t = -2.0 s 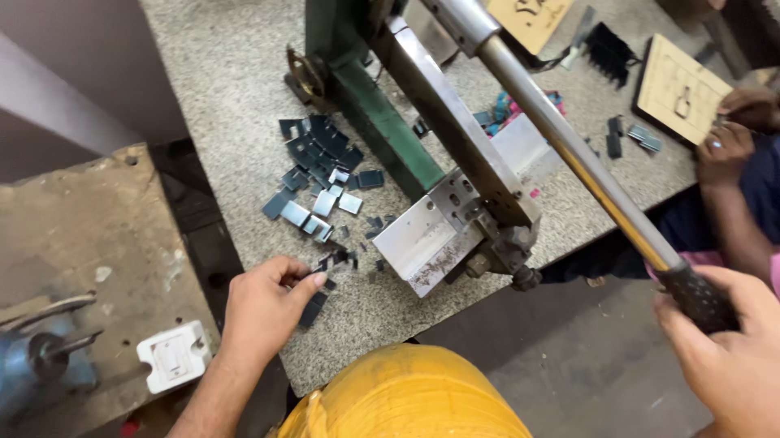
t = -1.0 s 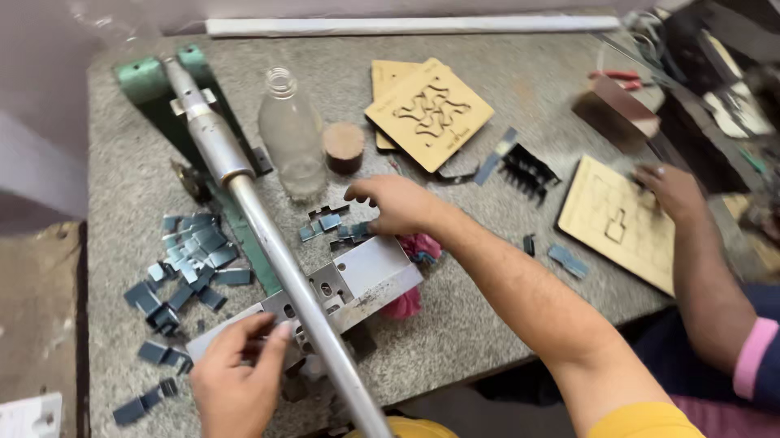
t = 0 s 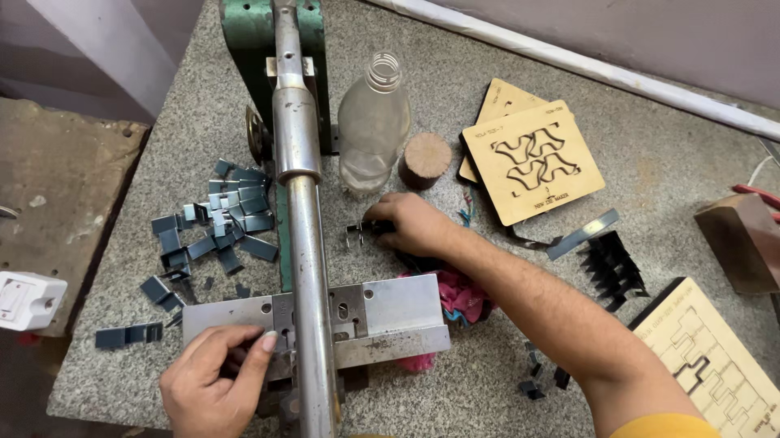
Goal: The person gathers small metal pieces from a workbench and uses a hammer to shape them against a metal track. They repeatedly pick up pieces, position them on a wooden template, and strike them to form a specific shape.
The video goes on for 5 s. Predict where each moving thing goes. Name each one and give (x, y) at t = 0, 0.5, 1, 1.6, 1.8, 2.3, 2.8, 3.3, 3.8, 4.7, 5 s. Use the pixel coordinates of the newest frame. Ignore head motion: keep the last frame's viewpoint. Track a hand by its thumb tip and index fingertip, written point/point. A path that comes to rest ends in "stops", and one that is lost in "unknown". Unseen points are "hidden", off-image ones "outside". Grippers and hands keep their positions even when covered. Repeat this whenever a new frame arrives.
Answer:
pile of bent blue steel pieces: (217, 225) (217, 225) (217, 225) (217, 225) (217, 225) (217, 225) (217, 225) (550, 378) (568, 372) (559, 396) (556, 415)
small bunch of notched steel strips: (369, 232) (393, 216) (438, 239) outside outside (604, 409) (561, 414) hidden hidden hidden hidden
left hand: (268, 336)/(256, 329) (244, 372)/(233, 368) (246, 394)/(243, 387) outside outside/(277, 436) outside/(496, 432) outside/(522, 410) outside/(515, 355) outside/(533, 337) (570, 371)/(547, 306) (565, 404)/(553, 342)
right hand: (382, 243)/(367, 218) (389, 218)/(385, 192) (414, 242)/(412, 220) outside outside outside/(604, 401) (558, 426)/(558, 390) outside/(573, 379) outside/(605, 380) outside/(637, 430) outside/(606, 417)

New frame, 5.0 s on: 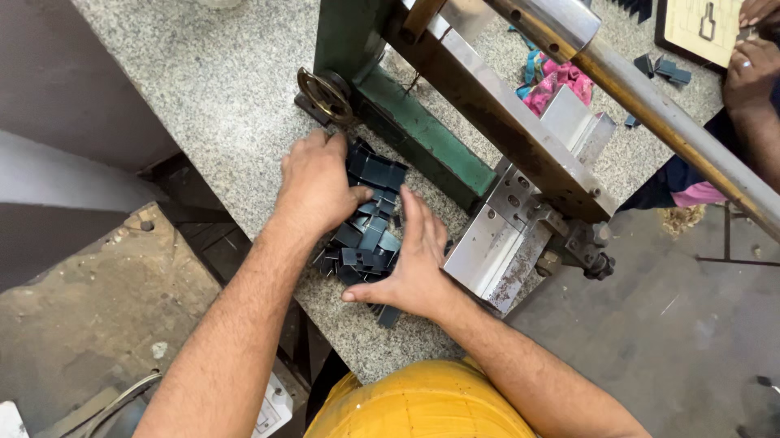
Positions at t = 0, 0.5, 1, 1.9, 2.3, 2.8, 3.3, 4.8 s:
pile of bent blue steel pieces: (368, 219) (362, 227) (358, 221) (339, 237) (345, 242) (355, 251) (373, 259) (305, 264)
left hand: (373, 200)/(338, 143) (364, 202)/(348, 162) (349, 189)/(338, 161) (363, 195)/(369, 125) (314, 273)/(366, 149) (322, 270)/(368, 165) (328, 279)/(376, 171) (330, 251)/(332, 79)
right hand: (347, 297)/(409, 189) (343, 285)/(405, 189) (336, 283)/(399, 188) (341, 353)/(405, 235) (318, 328)/(396, 218) (350, 284)/(391, 206) (343, 292)/(371, 222) (374, 233)/(365, 159)

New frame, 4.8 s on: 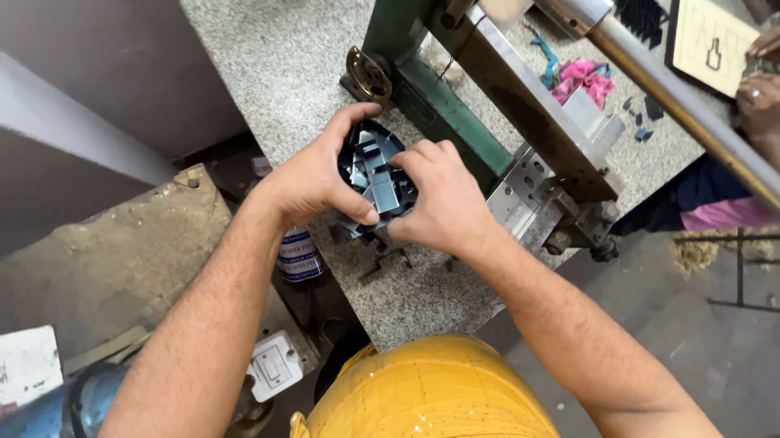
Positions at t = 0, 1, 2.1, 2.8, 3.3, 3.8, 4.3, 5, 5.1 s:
pile of bent blue steel pieces: (377, 176) outside outside outside outside outside outside stops
left hand: (366, 224)/(379, 108) outside outside outside outside outside outside (118, 401)/(138, 360) outside/(211, 398)
right hand: (397, 222)/(396, 166) outside outside outside outside outside outside outside outside

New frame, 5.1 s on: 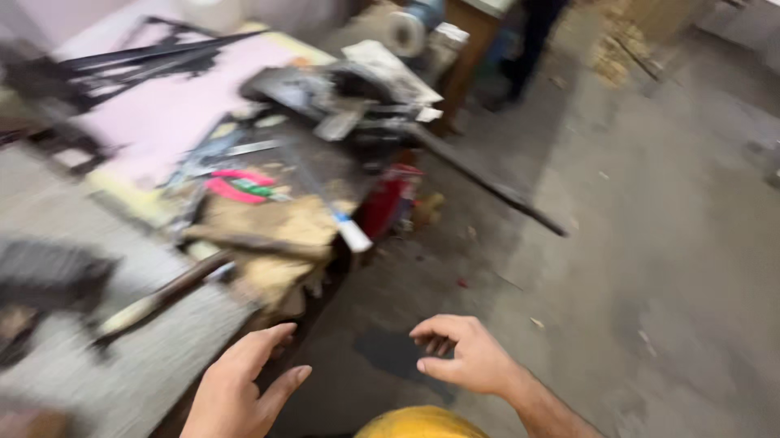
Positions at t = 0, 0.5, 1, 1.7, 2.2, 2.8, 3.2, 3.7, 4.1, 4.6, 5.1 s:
single bent steel strip: hidden outside outside outside (547, 51) outside outside outside outside hidden hidden
left hand: (304, 376)/(288, 328) (547, 226)/(539, 204) (575, 209)/(573, 180) (554, 182)/(544, 163) (515, 119)/(499, 113) (729, 343)/(747, 348) outside outside outside outside unknown
right hand: (424, 367)/(416, 339) (638, 253)/(632, 237) (684, 253)/(675, 239) (716, 295)/(707, 284) (746, 362)/(749, 356) outside outside outside outside outside outside

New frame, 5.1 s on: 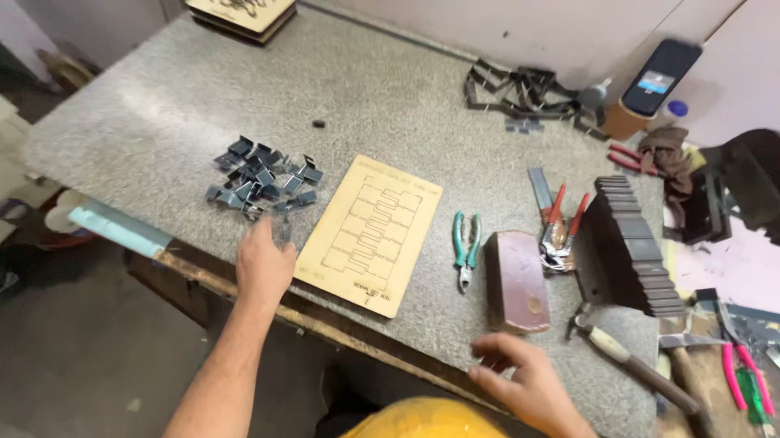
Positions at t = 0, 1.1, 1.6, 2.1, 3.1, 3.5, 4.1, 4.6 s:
single bent steel strip: (282, 230) hidden hidden hidden (292, 186) stops
rectangular slotted wooden template: (369, 234) (369, 234) (369, 234) (369, 234) (365, 212) (376, 225) stops
left hand: (287, 234)/(269, 208) (408, 289)/(399, 283) (395, 316)/(388, 311) (425, 283)/(421, 280) (298, 245)/(297, 228) (310, 249)/(311, 236) (313, 255)/(311, 238) (260, 204)/(257, 189)

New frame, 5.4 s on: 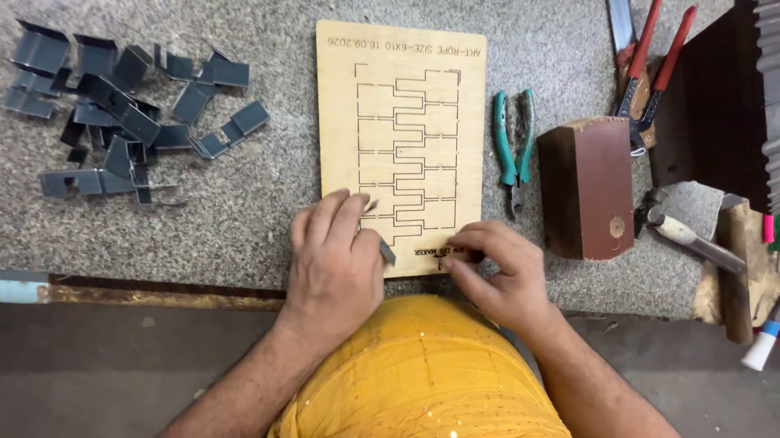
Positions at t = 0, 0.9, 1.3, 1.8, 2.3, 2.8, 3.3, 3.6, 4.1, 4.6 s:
single bent steel strip: (381, 246) (384, 247) (387, 244) (387, 241) (388, 242) (388, 243) (389, 243) (387, 243) (407, 227) (410, 236)
left hand: (375, 247)/(371, 237) (372, 263)/(359, 222) (366, 257)/(362, 221) (367, 254)/(362, 215) (369, 257)/(366, 216) (368, 256)/(369, 221) (365, 253)/(369, 221) (369, 254)/(366, 211) (378, 240)/(398, 218) (385, 255)/(397, 239)
right hand: (447, 260)/(454, 240) (420, 247)/(415, 235) (420, 246)/(416, 235) (420, 243)/(415, 231) (424, 239)/(417, 234) (418, 239)/(415, 235) (415, 239)/(421, 236) (416, 243)/(422, 239) (413, 245)/(414, 235) (417, 249)/(421, 230)

